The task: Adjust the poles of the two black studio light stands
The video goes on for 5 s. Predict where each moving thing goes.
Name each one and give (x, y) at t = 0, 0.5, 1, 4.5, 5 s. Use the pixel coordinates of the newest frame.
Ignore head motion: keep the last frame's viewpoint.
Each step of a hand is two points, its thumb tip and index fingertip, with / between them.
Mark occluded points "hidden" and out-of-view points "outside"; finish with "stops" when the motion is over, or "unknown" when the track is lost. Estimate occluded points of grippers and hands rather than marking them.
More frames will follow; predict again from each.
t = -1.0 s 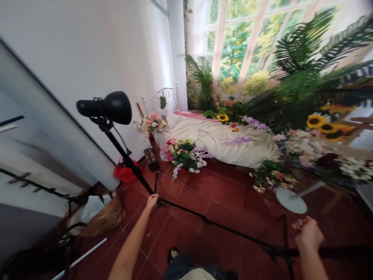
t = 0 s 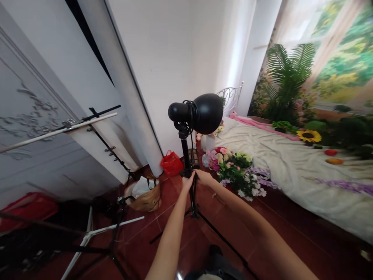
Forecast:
black light stand with dome reflector lamp: (185, 145) (182, 148) (180, 148) (183, 128) (182, 122)
right hand: (199, 180)/(195, 174) (200, 180)/(195, 174) (198, 175)/(195, 173) (180, 158)/(183, 154) (178, 153)/(183, 150)

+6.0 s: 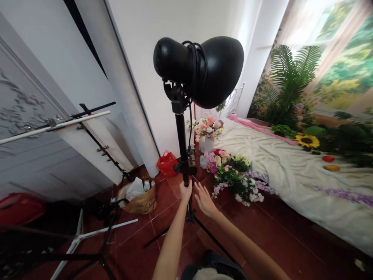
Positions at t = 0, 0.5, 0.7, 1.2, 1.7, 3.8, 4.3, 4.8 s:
black light stand with dome reflector lamp: (181, 131) (180, 131) (180, 131) (179, 131) (178, 130) (182, 127) (181, 145) hidden
right hand: (197, 197)/(194, 185) (198, 179)/(195, 177) (197, 179)/(196, 179) (194, 182)/(195, 187) (193, 179)/(195, 184) (223, 232)/(223, 239) outside unknown

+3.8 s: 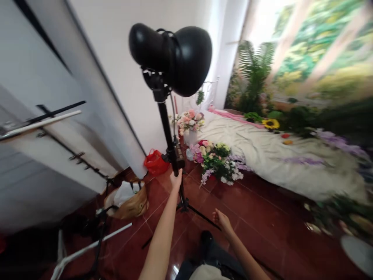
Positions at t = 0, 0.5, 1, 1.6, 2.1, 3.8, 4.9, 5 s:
black light stand with dome reflector lamp: (165, 121) (163, 136) hidden hidden hidden hidden hidden hidden
right hand: (214, 208)/(214, 214) (266, 279)/outside outside unknown

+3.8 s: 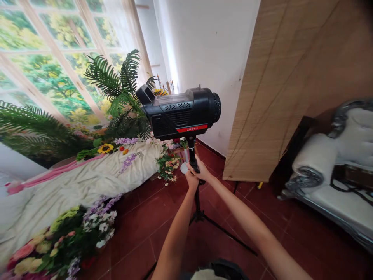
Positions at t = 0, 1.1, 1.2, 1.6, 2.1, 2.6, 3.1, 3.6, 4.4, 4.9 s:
black light stand with ZHEYU LED light: (191, 149) (190, 128) (190, 128) (190, 132) (189, 132) (190, 133) (189, 133) (190, 133) (191, 133) (192, 135)
left hand: (198, 170)/(198, 173) (199, 172)/(197, 176) (199, 172)/(197, 175) (200, 169)/(199, 174) (200, 169)/(200, 173) (200, 169)/(199, 173) (200, 169)/(199, 173) (200, 169)/(200, 174) (203, 171)/(200, 171) (178, 268)/(176, 271)
right hand: (188, 165)/(190, 161) (184, 149)/(190, 145) (184, 149)/(189, 144) (205, 174)/(201, 169) (205, 190)/(202, 182) (203, 185)/(204, 177) (205, 178)/(205, 185) (204, 181)/(210, 180) (212, 207)/(210, 207) (200, 243)/(197, 250)

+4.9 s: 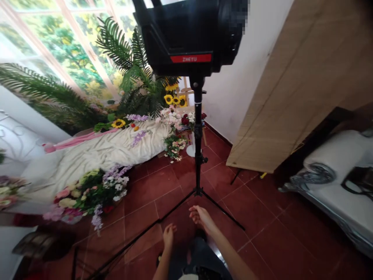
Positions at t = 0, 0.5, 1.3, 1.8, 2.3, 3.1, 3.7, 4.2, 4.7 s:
left hand: (173, 222)/(172, 224) outside outside outside outside outside outside outside outside
right hand: (194, 207)/(190, 212) (134, 252)/(137, 259) outside outside unknown

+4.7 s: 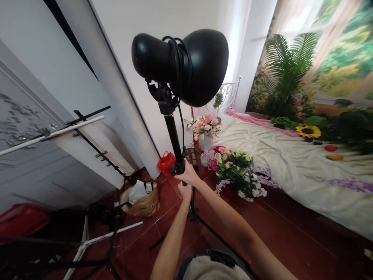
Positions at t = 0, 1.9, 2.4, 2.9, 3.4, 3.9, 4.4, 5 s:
black light stand with dome reflector lamp: (172, 131) (179, 158) (180, 158) (180, 156) (181, 154) (181, 155) (182, 156) (184, 152)
right hand: (173, 174)/(176, 163) (189, 194)/(189, 181) (195, 191)/(190, 182) (194, 181)/(192, 179) (191, 180)/(192, 183) (195, 185)/(192, 183) (193, 182)/(192, 185) (196, 193)/(195, 196)

